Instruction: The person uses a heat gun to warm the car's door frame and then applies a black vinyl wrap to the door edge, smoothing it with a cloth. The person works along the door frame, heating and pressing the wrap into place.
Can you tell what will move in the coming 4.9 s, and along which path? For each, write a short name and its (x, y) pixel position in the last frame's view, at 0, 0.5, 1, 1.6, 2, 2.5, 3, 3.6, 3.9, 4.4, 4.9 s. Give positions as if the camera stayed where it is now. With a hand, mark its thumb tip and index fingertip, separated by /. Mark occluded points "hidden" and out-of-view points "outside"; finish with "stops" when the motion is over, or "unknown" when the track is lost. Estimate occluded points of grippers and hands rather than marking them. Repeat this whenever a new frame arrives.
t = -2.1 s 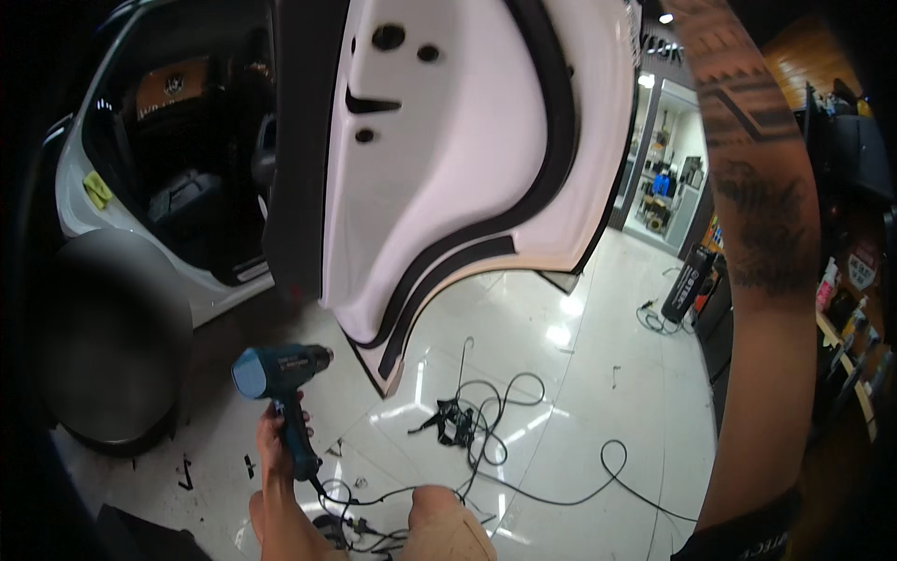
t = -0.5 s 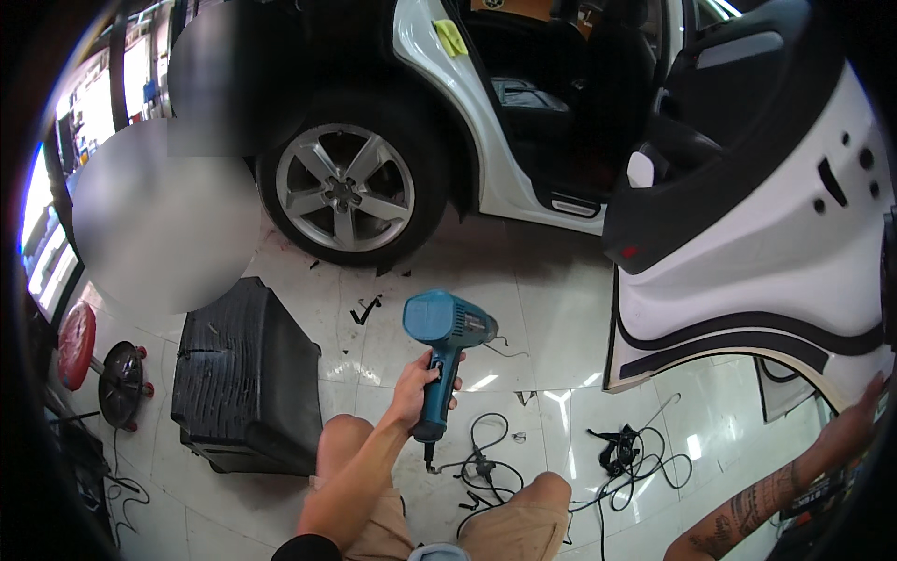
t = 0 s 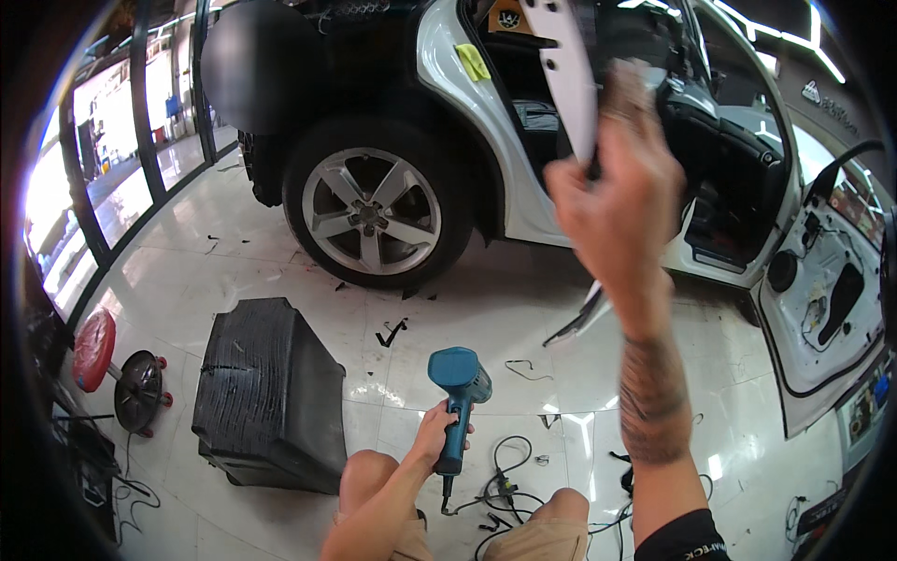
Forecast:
teal corded heat gun: (458, 390) (411, 373) (482, 390) (649, 464) (711, 485) (723, 499) (734, 512) (712, 550) (736, 491) (696, 201) (556, 17)
dark green wrapped car door: (596, 119) (575, 142) (575, 142) (575, 142) (575, 142) (556, 147) (543, 145) (548, 142) (540, 148) (546, 145) (536, 139)
left hand: (456, 415)/(467, 402) (408, 398)/(421, 385) (476, 418)/(483, 409) (625, 521)/(621, 480) (457, 139)/(461, 142) (430, 38)/(405, 42) (432, 18)/(388, 29) (431, 6)/(381, 23) (425, 7)/(382, 34) (430, 22)/outside (435, 39)/outside
right hand: (580, 158)/(616, 65) (414, 189)/(425, 218) (505, 456)/(499, 469) (631, 495)/(610, 488) (696, 511)/(696, 509) outside (721, 536)/(717, 548) outside (733, 510)/(725, 531) (722, 214)/(709, 224) (645, 24)/(588, 28)

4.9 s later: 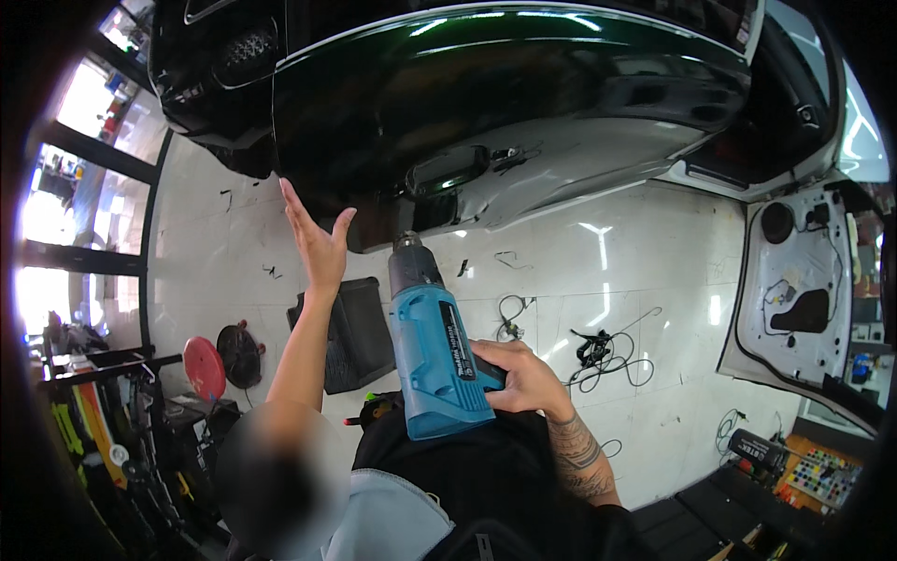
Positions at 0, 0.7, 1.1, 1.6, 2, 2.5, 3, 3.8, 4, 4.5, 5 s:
teal corded heat gun: (436, 348) (438, 351) (433, 347) (470, 327) (548, 338) (587, 363) (636, 444) (659, 426) (664, 412) hidden hidden
dark green wrapped car door: (498, 105) (490, 104) (501, 105) (501, 105) (501, 105) (501, 105) (493, 124) (536, 167) (531, 156) (528, 69) (523, 69)
left hand: (351, 208)/(283, 182) (336, 205)/(286, 185) (326, 228)/(289, 208) (369, 245)/(387, 194) (366, 243)/(373, 188) (355, 113)/(335, 82) (267, 121)/(259, 145) (348, 354)/(348, 366) (329, 338)/(336, 348) (297, 65)/(298, 78) (314, 55)/(308, 65)
right hand: (476, 397)/(461, 342) (482, 400)/(467, 345) (474, 396)/(459, 341) (507, 385)/(491, 331) (557, 393)/(555, 354) (579, 412)/(584, 382) (618, 450)/(615, 450) (646, 435)/(641, 437) (650, 422)/(642, 426) (656, 396)/(646, 401) (672, 350)/(659, 354)

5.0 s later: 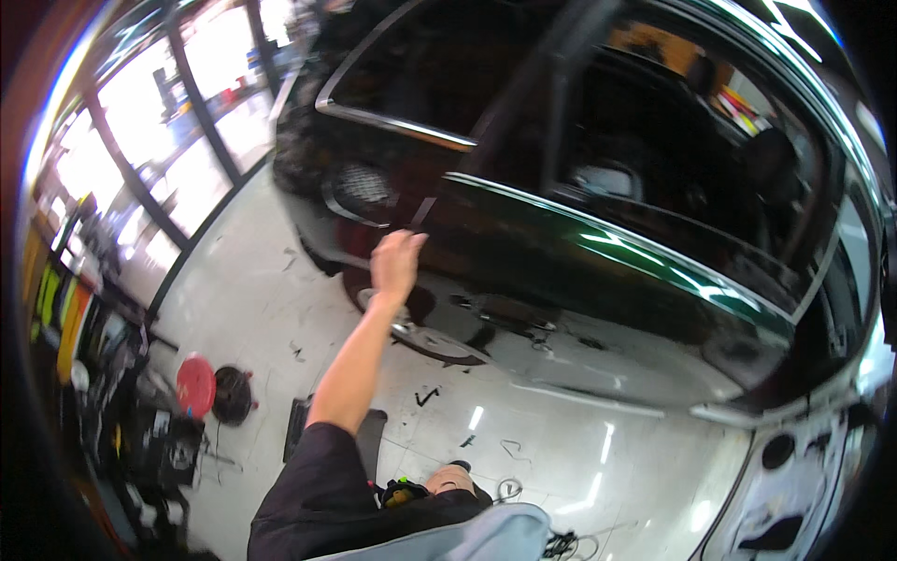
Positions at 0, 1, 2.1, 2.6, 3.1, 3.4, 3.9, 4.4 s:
dark green wrapped car door: (596, 295) (597, 291) (567, 393) (630, 517) (690, 502) (678, 558) (663, 550) (655, 551)
left hand: (424, 236)/(414, 239) (417, 249)/(409, 260) (398, 549)/(384, 539) outside outside unknown
right hand: outside (614, 548)/(601, 550) outside outside outside outside outside outside

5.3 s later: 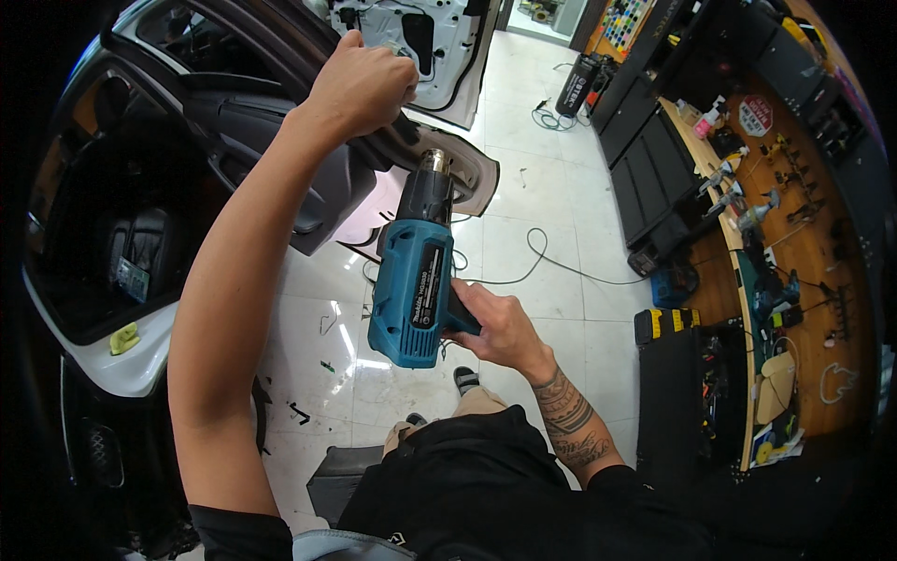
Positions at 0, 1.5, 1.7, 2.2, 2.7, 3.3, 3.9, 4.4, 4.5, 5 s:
teal corded heat gun: (416, 278) hidden (410, 282) (470, 316) (445, 313) (449, 276) (464, 271) (465, 270) (464, 272) (491, 289)
dark green wrapped car door: (325, 168) (328, 152) (331, 151) (319, 136) (323, 152) (333, 140) (333, 141) (337, 141) (338, 138) (339, 150)
left hand: (399, 92)/(391, 96) (419, 90)/(415, 91) (425, 103)/(421, 102) (419, 135)/(420, 129) (399, 85)/(385, 78) (454, 128)/(430, 127) (444, 118)/(424, 122) (460, 113)/(442, 116) (468, 113)/(452, 114) (482, 153)/(478, 152)

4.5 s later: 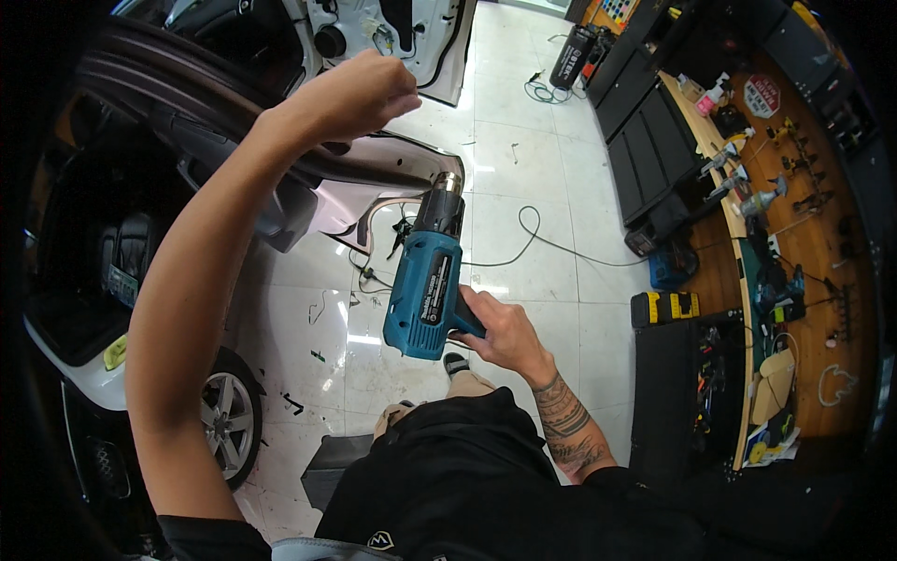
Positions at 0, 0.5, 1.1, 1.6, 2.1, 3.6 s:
teal corded heat gun: (428, 280) (461, 296) (530, 301) (526, 299) (516, 340) (438, 293)
dark green wrapped car door: (278, 147) (286, 156) (273, 140) (299, 157) stops
left hand: (415, 104)/(399, 106) (445, 145)/(441, 143) (451, 158)/(437, 156) (458, 168)/(452, 171) (445, 335)/(437, 323) (353, 448)/(358, 451)
right hand: (458, 339)/(461, 284) (496, 343)/(490, 299) (549, 343)/(548, 310) (548, 340)/(546, 309) (526, 382)/(536, 346) (456, 346)/(459, 296)

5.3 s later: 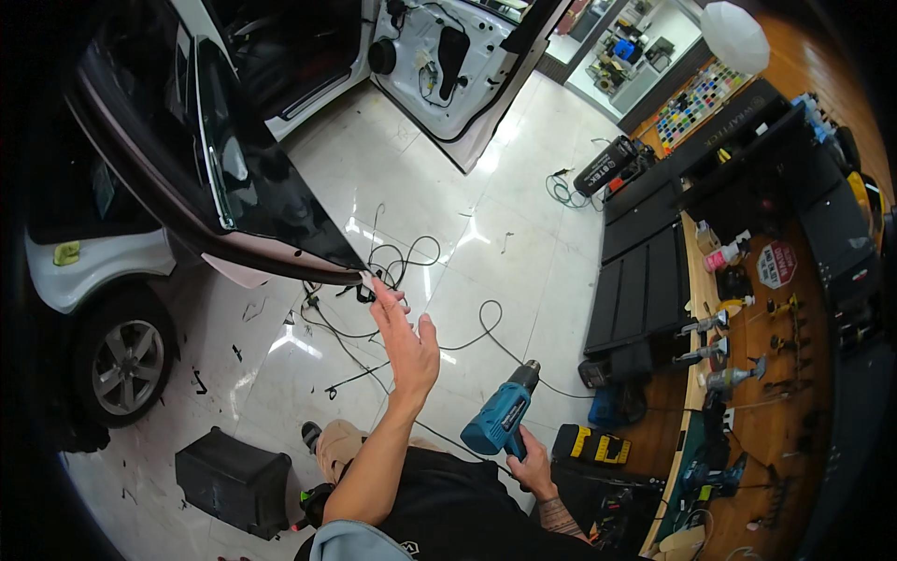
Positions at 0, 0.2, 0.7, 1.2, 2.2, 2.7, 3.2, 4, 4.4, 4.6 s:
teal corded heat gun: (502, 414) (504, 411) (509, 409) (513, 411) (511, 410) (466, 408) (500, 446) (411, 322) (355, 249) (340, 226)
dark green wrapped car door: (259, 189) (257, 185) (259, 201) (265, 201) (265, 201) (248, 182) (216, 211) (122, 204) (126, 199) (131, 190)
left hand: (423, 320)/(376, 278) (416, 316)/(371, 273) (435, 307)/(375, 266) (388, 275)/(415, 261) (354, 253)/(348, 259) (184, 162)/(135, 103) (122, 205)/(94, 151) unknown
right hand: (510, 455)/(519, 426) (513, 452)/(522, 423) (521, 447)/(528, 415) (526, 449)/(531, 418) (523, 447)/(529, 419) (478, 438)/(476, 417) (497, 462)/(495, 468) (394, 345)/(395, 348) (352, 273)/(355, 278) (336, 252)/(342, 253)

